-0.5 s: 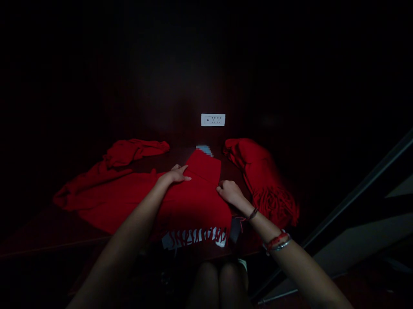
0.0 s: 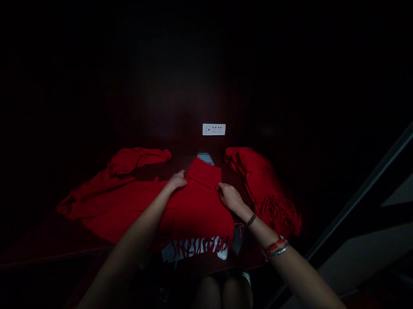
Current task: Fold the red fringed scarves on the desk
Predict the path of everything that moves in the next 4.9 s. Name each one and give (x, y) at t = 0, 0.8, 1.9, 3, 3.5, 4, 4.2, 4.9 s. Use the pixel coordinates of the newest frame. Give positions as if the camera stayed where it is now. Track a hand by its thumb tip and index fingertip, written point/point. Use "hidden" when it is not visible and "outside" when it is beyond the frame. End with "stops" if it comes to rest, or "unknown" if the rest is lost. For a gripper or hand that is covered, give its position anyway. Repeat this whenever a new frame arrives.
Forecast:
red fringed scarf: (173, 209) (177, 209) (177, 210) (181, 210) (168, 207) (174, 201) (193, 205) (178, 208)
left hand: (186, 184)/(186, 174) (187, 175)/(186, 166) (185, 173)/(192, 168) (203, 177)/(199, 170) unknown
right hand: (222, 193)/(218, 190) (196, 187)/(197, 179) (196, 186)/(196, 179) (209, 183)/(210, 176) (204, 183)/(204, 176) (207, 174)/(206, 167) (217, 164)/(214, 159) (213, 171)/(211, 163)

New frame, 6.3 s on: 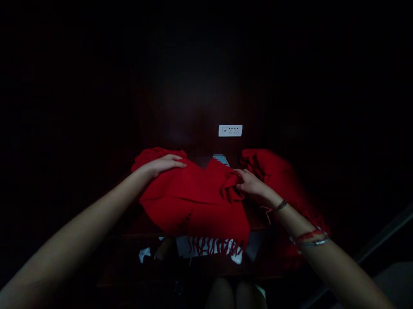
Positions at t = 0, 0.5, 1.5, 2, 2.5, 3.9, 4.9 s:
red fringed scarf: (195, 199) (229, 200) (238, 196) (231, 198) (226, 202) (228, 204) (223, 205)
left hand: (188, 167)/(189, 166) (217, 156)/(216, 158) (208, 182)/(209, 171) (204, 191)/(207, 176) (208, 191)/(210, 182) (203, 183)/(207, 175) (204, 196)/(205, 182)
right hand: (236, 184)/(232, 170) (259, 170)/(264, 157) (280, 146)/(285, 131) (254, 164)/(253, 163) (226, 183)/(228, 176) (216, 184)/(218, 179) (221, 181)/(219, 178)

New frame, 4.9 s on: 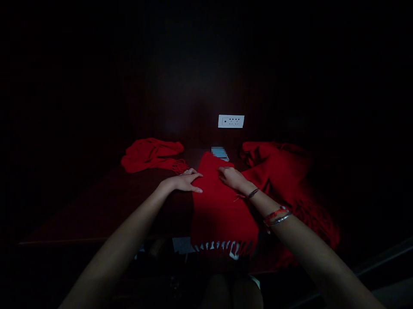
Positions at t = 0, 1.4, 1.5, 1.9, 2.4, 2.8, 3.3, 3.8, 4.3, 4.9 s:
red fringed scarf: (223, 202) (215, 195) (214, 196) (212, 190) (213, 191) (212, 189) (213, 187) (214, 188) (217, 196) (218, 198)
left hand: (202, 192)/(203, 177) (199, 181)/(190, 170) (197, 181)/(189, 172) (193, 179)/(193, 174) (193, 181)/(194, 176) (195, 183)/(195, 173) (198, 188)/(197, 175) (194, 179)/(193, 173) (195, 178)/(195, 171) (186, 170)/(189, 168)
right hand: (221, 176)/(218, 172) (219, 166)/(217, 167) (212, 162)/(210, 162) (196, 153)/(199, 148) (204, 149)/(202, 149) (195, 157)/(193, 158) (191, 155)/(191, 156) (194, 170)/(192, 162) (208, 174)/(205, 170) (217, 172)/(215, 170)

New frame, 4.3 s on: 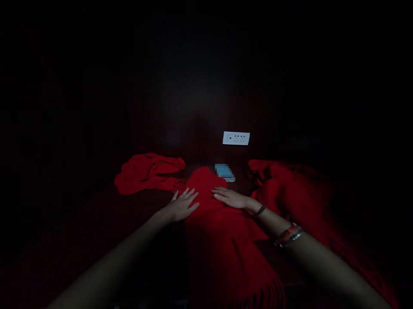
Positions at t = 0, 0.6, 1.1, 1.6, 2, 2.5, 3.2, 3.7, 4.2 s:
red fringed scarf: (225, 227) (226, 230) (223, 228) (219, 221) (221, 223) (221, 223) (223, 227) (226, 224) (224, 230)
left hand: (199, 204)/(198, 194) (189, 193)/(191, 190) (189, 191)/(187, 193) (188, 191)/(187, 193) (189, 185)/(190, 187) (192, 187)/(194, 186) (201, 190)/(203, 184) (201, 197)/(204, 184) (206, 240)/(213, 207)
right hand: (214, 200)/(210, 193) (226, 198)/(222, 194) (225, 189)/(219, 184) (224, 248)/(218, 242) (238, 267)/(216, 260) (242, 272)/(219, 267) (239, 191)/(240, 194) (237, 186)/(238, 184) (240, 231)/(234, 219)

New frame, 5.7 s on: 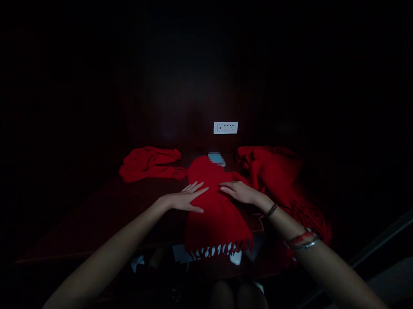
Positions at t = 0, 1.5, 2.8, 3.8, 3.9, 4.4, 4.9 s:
left hand: (201, 214)/(208, 188) (191, 180)/(190, 181) (191, 179)/(189, 181) (187, 182)/(189, 177) (187, 181)/(189, 178) (188, 181)/(190, 177) (190, 187)/(192, 183)

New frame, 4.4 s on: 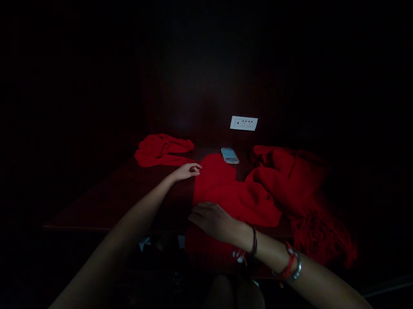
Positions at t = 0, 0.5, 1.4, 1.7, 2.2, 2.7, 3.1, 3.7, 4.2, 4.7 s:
left hand: (201, 174)/(203, 170) (203, 180)/(204, 176) (215, 179)/(218, 171) (205, 198)/(207, 197) (205, 179)/(209, 178) (218, 182)/(218, 171) (209, 171)/(207, 163) (213, 176)/(215, 172) (217, 192)/(215, 172) (207, 195)/(207, 178)
right hand: (196, 219)/(190, 220) (215, 207)/(211, 191) (240, 197)/(232, 185) (243, 200)/(235, 197) (243, 195)/(235, 193) (247, 179)/(247, 177) (258, 169)/(255, 166) (228, 176)/(228, 175) (225, 184)/(230, 174) (226, 185)/(226, 174)

